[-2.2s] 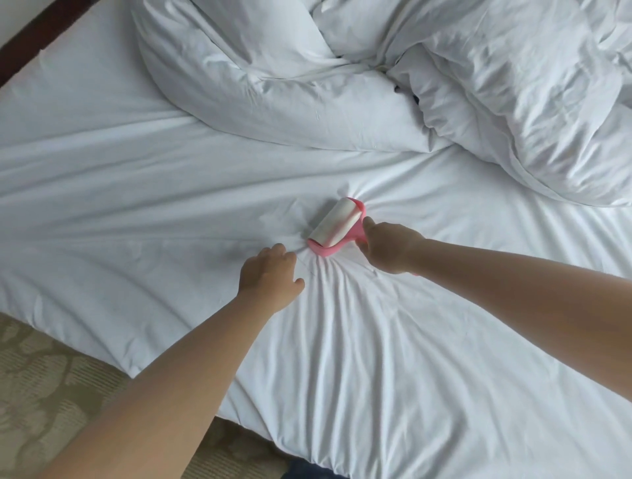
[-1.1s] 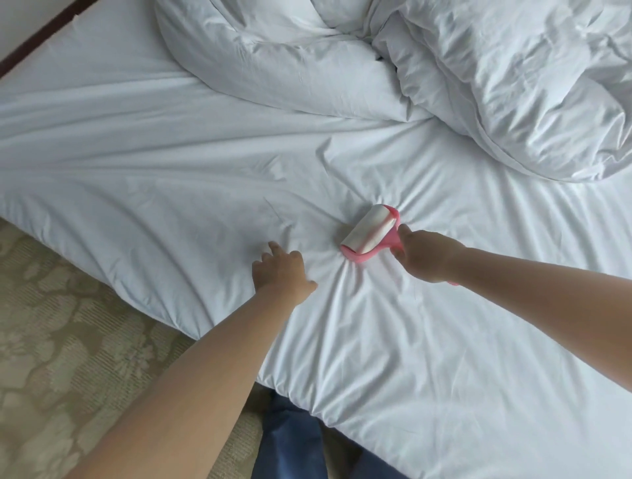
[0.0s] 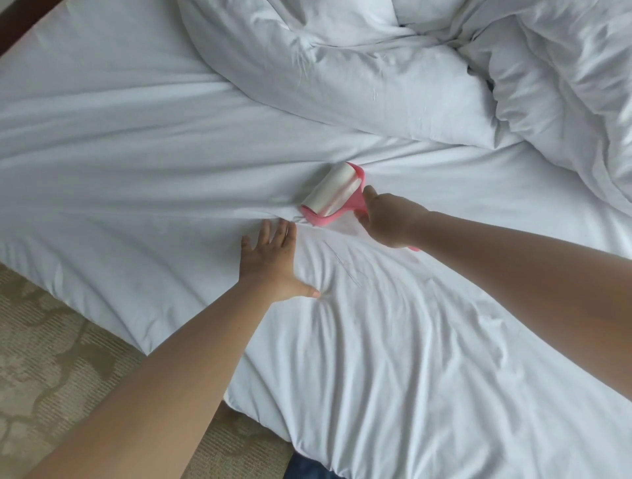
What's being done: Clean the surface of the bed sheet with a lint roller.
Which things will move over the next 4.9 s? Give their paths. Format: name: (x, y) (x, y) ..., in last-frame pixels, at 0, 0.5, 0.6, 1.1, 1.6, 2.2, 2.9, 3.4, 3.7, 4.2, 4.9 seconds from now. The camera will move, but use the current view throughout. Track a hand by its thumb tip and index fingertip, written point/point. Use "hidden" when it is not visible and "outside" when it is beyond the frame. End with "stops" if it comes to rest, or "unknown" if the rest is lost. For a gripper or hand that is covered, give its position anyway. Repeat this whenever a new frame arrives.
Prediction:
pink lint roller: (337, 196) (394, 242) (410, 254) (407, 306) (339, 263) (303, 228) (423, 302) (430, 307) (372, 268) (272, 207) (299, 223)
left hand: (319, 290)/(288, 218) (329, 311)/(307, 250) (339, 325)/(316, 261) (354, 361)/(314, 298) (310, 327)/(272, 264) (286, 309)/(250, 243) (368, 382)/(328, 312) (374, 378)/(335, 308) (334, 347)/(294, 281) (285, 301)/(241, 234) (264, 295)/(240, 260)
right hand: (358, 203)/(370, 196) (418, 254)/(427, 245) (435, 265)/(443, 256) (437, 317)/(444, 306) (360, 270)/(366, 251) (323, 233)/(333, 217) (451, 311)/(450, 280) (461, 317)/(455, 285) (398, 276)/(399, 248) (296, 215)/(298, 187) (325, 237)/(326, 209)

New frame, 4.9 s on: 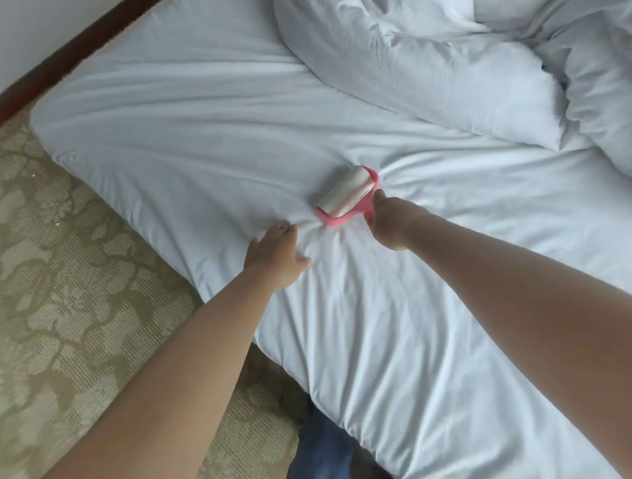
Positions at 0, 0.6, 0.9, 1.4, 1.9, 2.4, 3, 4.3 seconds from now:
pink lint roller: (351, 197) (474, 327) (507, 363) (580, 345) (531, 284) (491, 194) (527, 261) (622, 448)
left hand: (307, 257)/(290, 222) (363, 369)/(365, 340) (408, 387)/(402, 353) (433, 329)/(431, 315) (445, 272)/(456, 229) (441, 258)/(439, 193) (445, 285)/(444, 238) (527, 432)/(543, 371)
right hand: (374, 212)/(378, 188) (512, 354)/(506, 318) (551, 387)/(538, 349) (611, 370)/(615, 378) (555, 308)/(559, 307) (506, 217)/(515, 214) (548, 287)/(559, 276) outside

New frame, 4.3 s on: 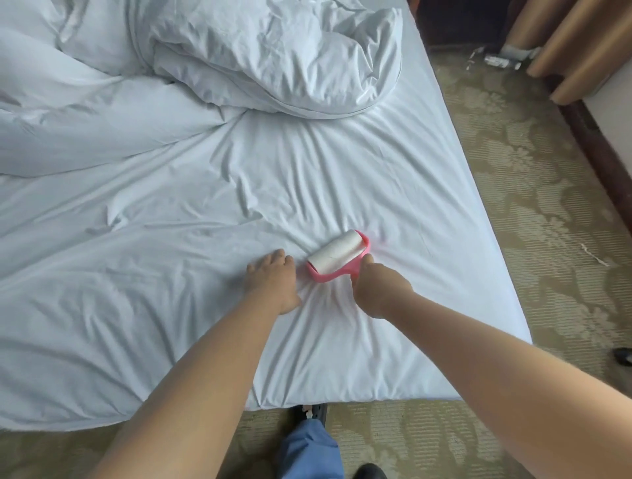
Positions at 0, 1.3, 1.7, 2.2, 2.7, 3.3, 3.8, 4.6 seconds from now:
pink lint roller: (340, 258) (319, 229) (387, 303) (424, 308) (371, 201) (356, 163) (373, 191) (380, 204)
left hand: (298, 294)/(288, 252) (289, 287)/(265, 241) (341, 349)/(320, 290) (367, 341)/(351, 282) (345, 254)/(321, 204) (343, 245)/(321, 187) (342, 255)/(317, 205) (336, 262)/(320, 206)
right hand: (360, 273)/(364, 264) (339, 247)/(344, 235) (407, 317)/(414, 319) (441, 331)/(447, 323) (384, 222)/(391, 212) (359, 183)/(366, 187) (379, 210)/(389, 227) (395, 212)/(401, 224)

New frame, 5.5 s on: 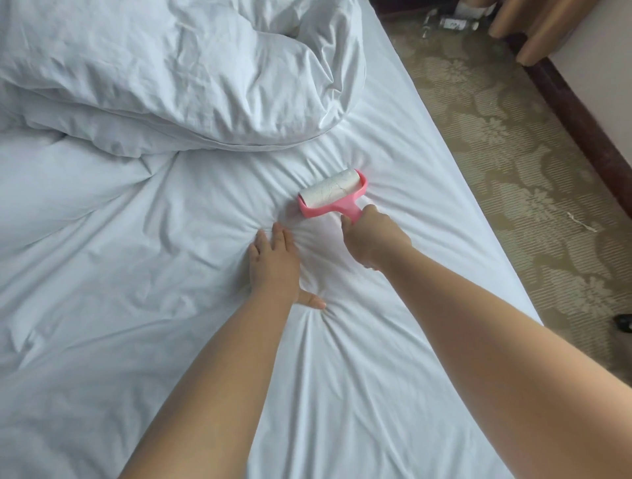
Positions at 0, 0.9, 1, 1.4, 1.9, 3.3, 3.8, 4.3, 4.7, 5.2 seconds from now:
pink lint roller: (335, 196) (504, 354) (502, 355) (439, 254) (390, 172) (585, 400) (503, 294) (425, 178) (421, 168) (512, 294)
left hand: (325, 304)/(284, 225) (421, 409)/(377, 324) (428, 409)/(384, 325) (396, 335)/(358, 264) (380, 291)/(343, 213) (486, 471)/(435, 362) (456, 370)/(405, 281) (415, 277)/(377, 196) (414, 269)/(376, 196) (454, 407)/(426, 306)
right hand: (348, 213)/(363, 222) (532, 373)/(538, 375) (530, 378)/(535, 382) (458, 273)/(467, 281) (399, 189)/(414, 199) (626, 431)/(622, 430) (533, 317)/(532, 323) (439, 193)/(449, 205) (438, 182)/(445, 197) (536, 317)/(537, 327)

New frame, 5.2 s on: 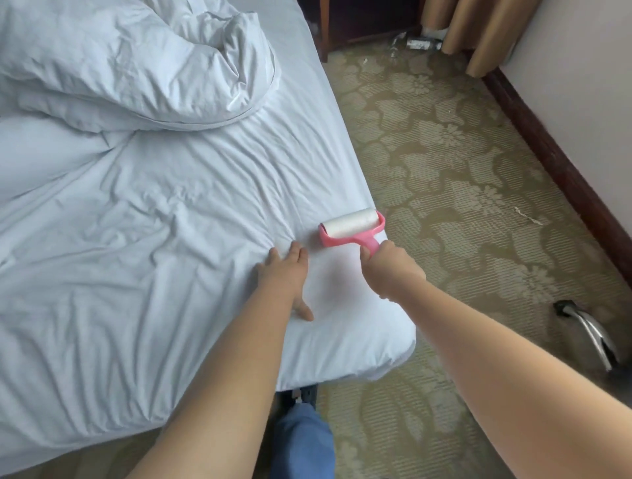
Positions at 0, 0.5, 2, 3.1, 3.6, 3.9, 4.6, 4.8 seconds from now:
pink lint roller: (354, 229) (396, 310) (378, 285) (369, 44) (325, 76) (299, 52) outside outside
crumpled white duvet: (123, 71) (123, 71) (123, 71) (123, 71) (123, 71) (123, 71) (149, 88) (143, 83)
left hand: (309, 319)/(301, 246) (323, 385)/(327, 306) (259, 329)/(287, 285) (304, 101)/(301, 83) (284, 73)/(284, 58) (275, 62)/(269, 44) (248, 21)/(242, 20) (240, 15)/(237, 17)
right hand: (365, 243)/(380, 258) (417, 329)/(426, 336) (410, 301)/(428, 331) (384, 47)/(395, 78) (334, 80)/(340, 98) (310, 59)/(316, 78) (280, 6)/(288, 19) outside/(278, 8)

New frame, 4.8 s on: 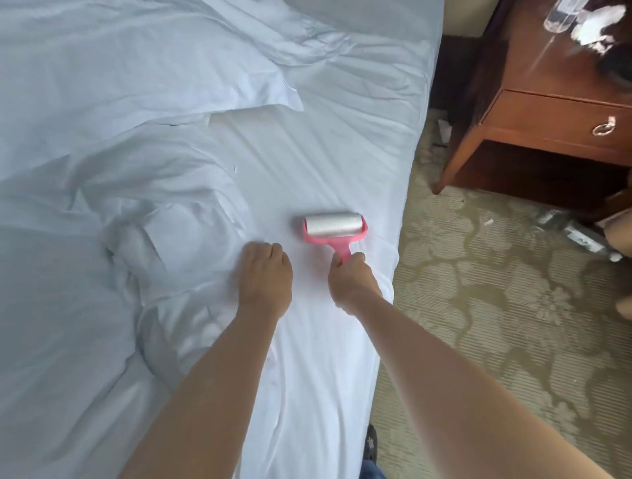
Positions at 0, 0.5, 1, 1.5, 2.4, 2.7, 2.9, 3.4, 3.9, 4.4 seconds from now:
pink lint roller: (335, 230) (328, 154) (271, 177) (234, 162) (259, 180) (260, 180) (283, 193) (337, 232) (317, 254) (319, 259)
crumpled white duvet: (114, 291) (120, 273) (60, 308) (72, 310) (87, 298) (89, 295) (89, 297) (86, 304) (89, 308) (86, 326)
left hand: (277, 270)/(277, 255) (256, 229)/(246, 212) (182, 238)/(179, 212) (194, 185)/(221, 196) (214, 213)/(205, 180) (220, 217)/(211, 193) (233, 239)/(220, 211) (250, 301)/(248, 284) (245, 306)/(247, 290) (249, 306)/(252, 290)
right hand: (340, 253)/(346, 270) (331, 170)/(340, 186) (287, 186)/(300, 199) (249, 166)/(261, 179) (277, 183)/(292, 193) (278, 181)/(293, 191) (304, 195)/(318, 205) (357, 233)/(373, 245) (338, 260)/(354, 268) (341, 261)/(360, 272)

